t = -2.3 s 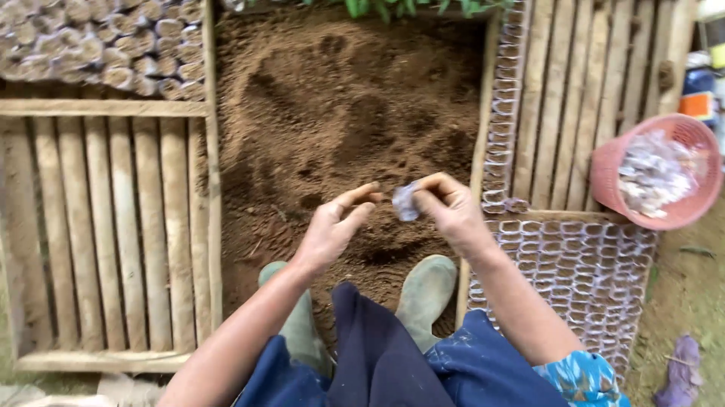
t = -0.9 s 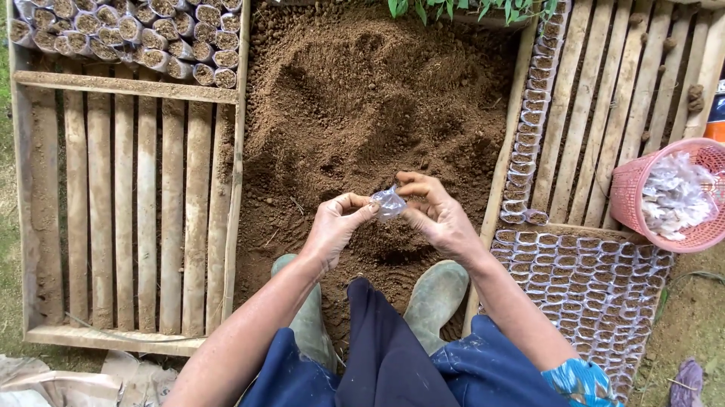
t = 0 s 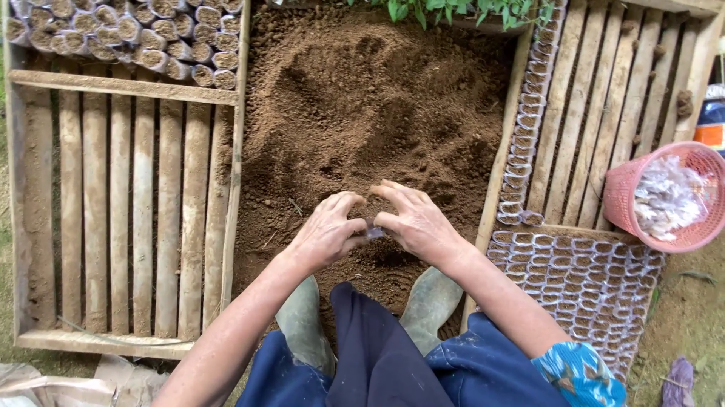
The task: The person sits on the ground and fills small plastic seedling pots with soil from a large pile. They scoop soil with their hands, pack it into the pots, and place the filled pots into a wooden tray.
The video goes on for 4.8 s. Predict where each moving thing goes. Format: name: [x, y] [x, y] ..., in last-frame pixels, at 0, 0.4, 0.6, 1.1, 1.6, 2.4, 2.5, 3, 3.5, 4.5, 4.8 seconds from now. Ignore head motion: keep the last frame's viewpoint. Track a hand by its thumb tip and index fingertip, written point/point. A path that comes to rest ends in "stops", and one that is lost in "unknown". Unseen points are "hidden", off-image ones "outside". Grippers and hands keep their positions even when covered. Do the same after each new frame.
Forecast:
small clear plastic seedling bag: [375, 232] [373, 225] [372, 222] [370, 215] [368, 216] [366, 194] [367, 195] [370, 192] [372, 196] stops
left hand: [367, 239]/[363, 230] [363, 246]/[374, 247] [365, 240]/[372, 246] [361, 217]/[358, 220] [362, 211]/[366, 215] [358, 197]/[363, 191] [358, 196]/[362, 193] [365, 203]/[374, 198] [373, 209]/[381, 192] [362, 203]/[371, 191] [368, 205]/[378, 191]
right hand: [380, 226]/[381, 222] [394, 231]/[386, 234] [390, 239]/[384, 241] [389, 214]/[379, 216] [382, 223]/[376, 223] [396, 217]/[394, 199] [397, 214]/[395, 201] [401, 223]/[387, 184] [391, 203]/[378, 198] [398, 228]/[390, 210] [402, 209]/[394, 193]

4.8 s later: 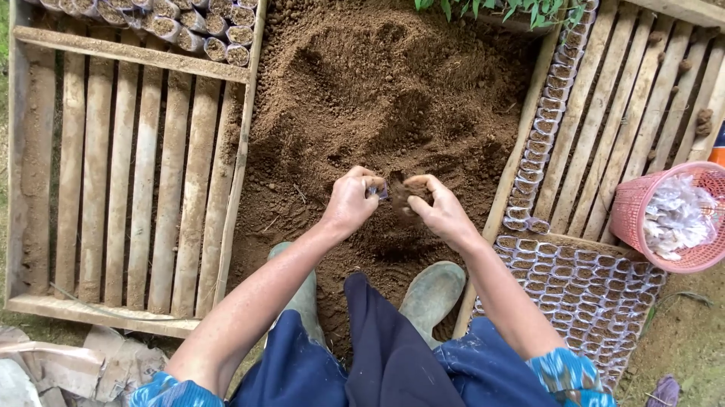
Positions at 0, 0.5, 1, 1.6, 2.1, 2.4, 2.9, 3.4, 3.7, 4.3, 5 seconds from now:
small clear plastic seedling bag: [378, 191] [376, 189] [373, 192] [376, 183] [376, 185] [376, 192] [370, 175] [366, 186] [371, 187] [371, 190] [364, 201]
left hand: [373, 197]/[385, 184] [382, 204]/[389, 188] [364, 200]/[382, 188] [372, 194]/[386, 178] [380, 197]/[386, 177] [382, 200]/[388, 183] [382, 201]/[386, 166] [384, 202]/[387, 178] [375, 189]/[383, 172] [389, 201]/[395, 178] [370, 214]/[382, 194]
right hand: [409, 204]/[402, 187] [409, 202]/[387, 192] [418, 176]/[406, 168] [413, 212]/[407, 199] [396, 201]/[387, 186] [389, 201]/[391, 196] [385, 183]/[377, 173] [377, 209]/[386, 187] [400, 212]/[395, 202] [454, 144]/[418, 162] [381, 207]/[375, 202]

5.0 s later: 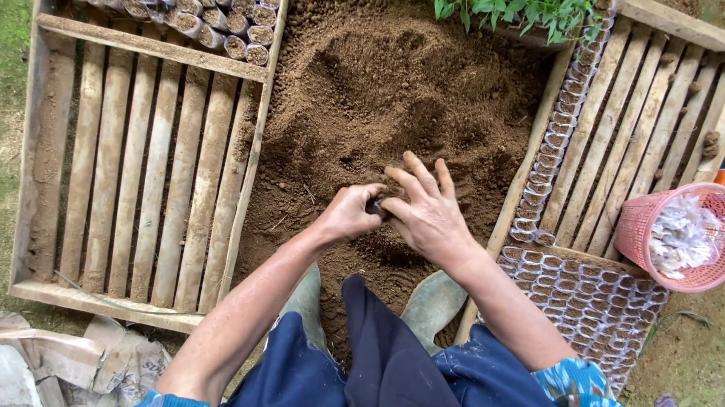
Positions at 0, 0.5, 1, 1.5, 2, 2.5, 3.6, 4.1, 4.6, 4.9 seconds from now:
small clear plastic seedling bag: [376, 207] [379, 201] [380, 210] [361, 230] [372, 186] [380, 179] [440, 299] outside [462, 301] [427, 246]
left hand: [382, 221]/[394, 201] [375, 179]/[404, 190] [375, 202]/[390, 188] [354, 230]/[373, 211] [373, 209]/[381, 169] [393, 193]/[396, 159] [457, 302]/[481, 270] outside/[491, 370] [440, 287]/[465, 222] [405, 228]/[434, 174]
right hand: [393, 214]/[388, 208] [392, 213]/[388, 207] [388, 222]/[383, 207] [387, 211]/[371, 209] [449, 118]/[469, 97] [437, 161]/[433, 153] [487, 377]/[471, 321] outside [543, 349]/[525, 355] [516, 292]/[452, 277]

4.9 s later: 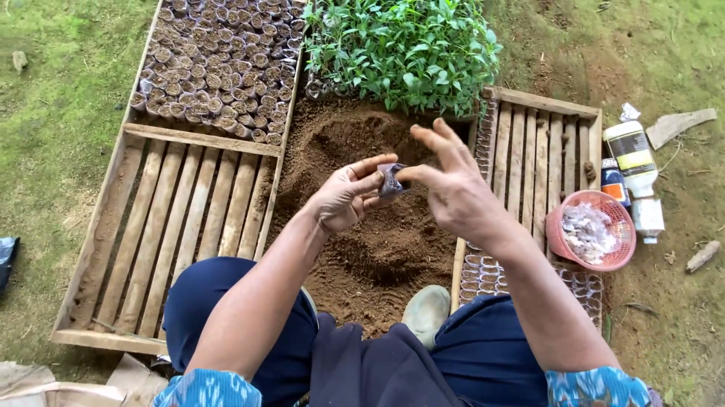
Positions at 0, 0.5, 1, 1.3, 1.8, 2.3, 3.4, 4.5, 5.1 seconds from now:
small clear plastic seedling bag: [391, 180] [372, 155] [345, 157] [350, 161] [377, 202] [375, 219] [376, 213] [380, 204] [375, 220]
left hand: [380, 177]/[391, 157] [365, 168]/[376, 137] [343, 179]/[358, 143] [355, 179]/[359, 131] [382, 224]/[387, 191] [388, 246]/[394, 212] [386, 245]/[390, 211] [375, 217]/[388, 182] [376, 233]/[380, 210]
right hand: [431, 182]/[400, 175] [429, 136]/[406, 102] [384, 196]/[383, 191] [373, 226]/[374, 212] [433, 160]/[421, 168] [432, 153]/[411, 172] [428, 224]/[376, 197] [391, 214]/[385, 211] [387, 226]/[382, 215]

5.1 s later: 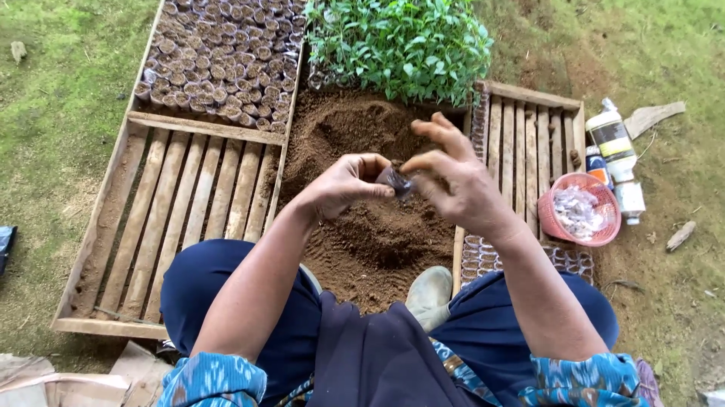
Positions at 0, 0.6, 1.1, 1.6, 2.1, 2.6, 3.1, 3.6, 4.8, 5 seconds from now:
small clear plastic seedling bag: [395, 181] [377, 151] [383, 157] [387, 172] [387, 185] [380, 189] [384, 196] [388, 180] [388, 183] [387, 189]
left hand: [393, 197]/[396, 178] [380, 171]/[377, 146] [395, 172]/[398, 147] [397, 189]/[402, 159] [398, 201]/[405, 166] [393, 205]/[397, 177] [398, 208]/[405, 183] [392, 202]/[395, 150] [386, 182]/[395, 165] [387, 187]/[395, 174]
right hand: [409, 181]/[405, 170] [420, 168]/[411, 163] [405, 228]/[400, 221] [424, 149]/[418, 136] [430, 187]/[380, 167] [426, 198]/[383, 181] [430, 208]/[382, 188] [410, 198]/[404, 152] [427, 212]/[392, 164] [425, 214]/[386, 167]

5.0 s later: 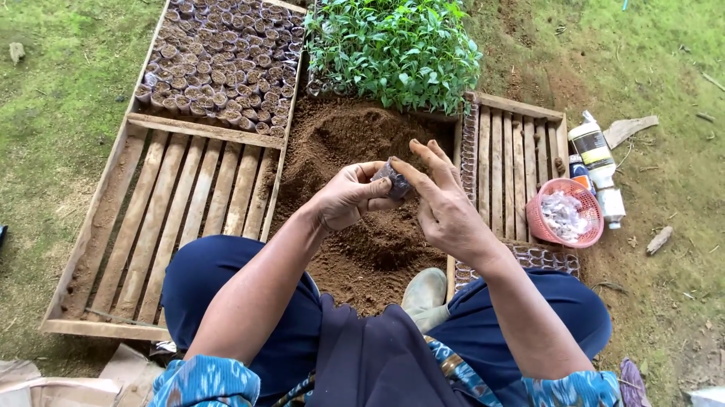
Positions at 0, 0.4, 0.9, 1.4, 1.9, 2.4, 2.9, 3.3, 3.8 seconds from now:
small clear plastic seedling bag: [392, 181] [383, 185] [393, 176] [471, 166] [496, 204] [481, 219] [483, 219] [488, 220] [480, 224]
left hand: [391, 180]/[398, 169] [392, 182]/[397, 171] [400, 194]/[402, 157] [404, 209]/[403, 145] [381, 191]/[387, 147] [356, 188]/[381, 163] [362, 187]/[389, 157] [374, 153]/[379, 130] [356, 165]/[376, 148]
right hand: [428, 205]/[393, 159] [423, 204]/[387, 168] [410, 186]/[409, 166] [469, 177]/[461, 157] [495, 211]/[491, 205] [488, 224]/[475, 214] [496, 227]/[477, 209] [510, 211]/[502, 198] [497, 233]/[480, 217]

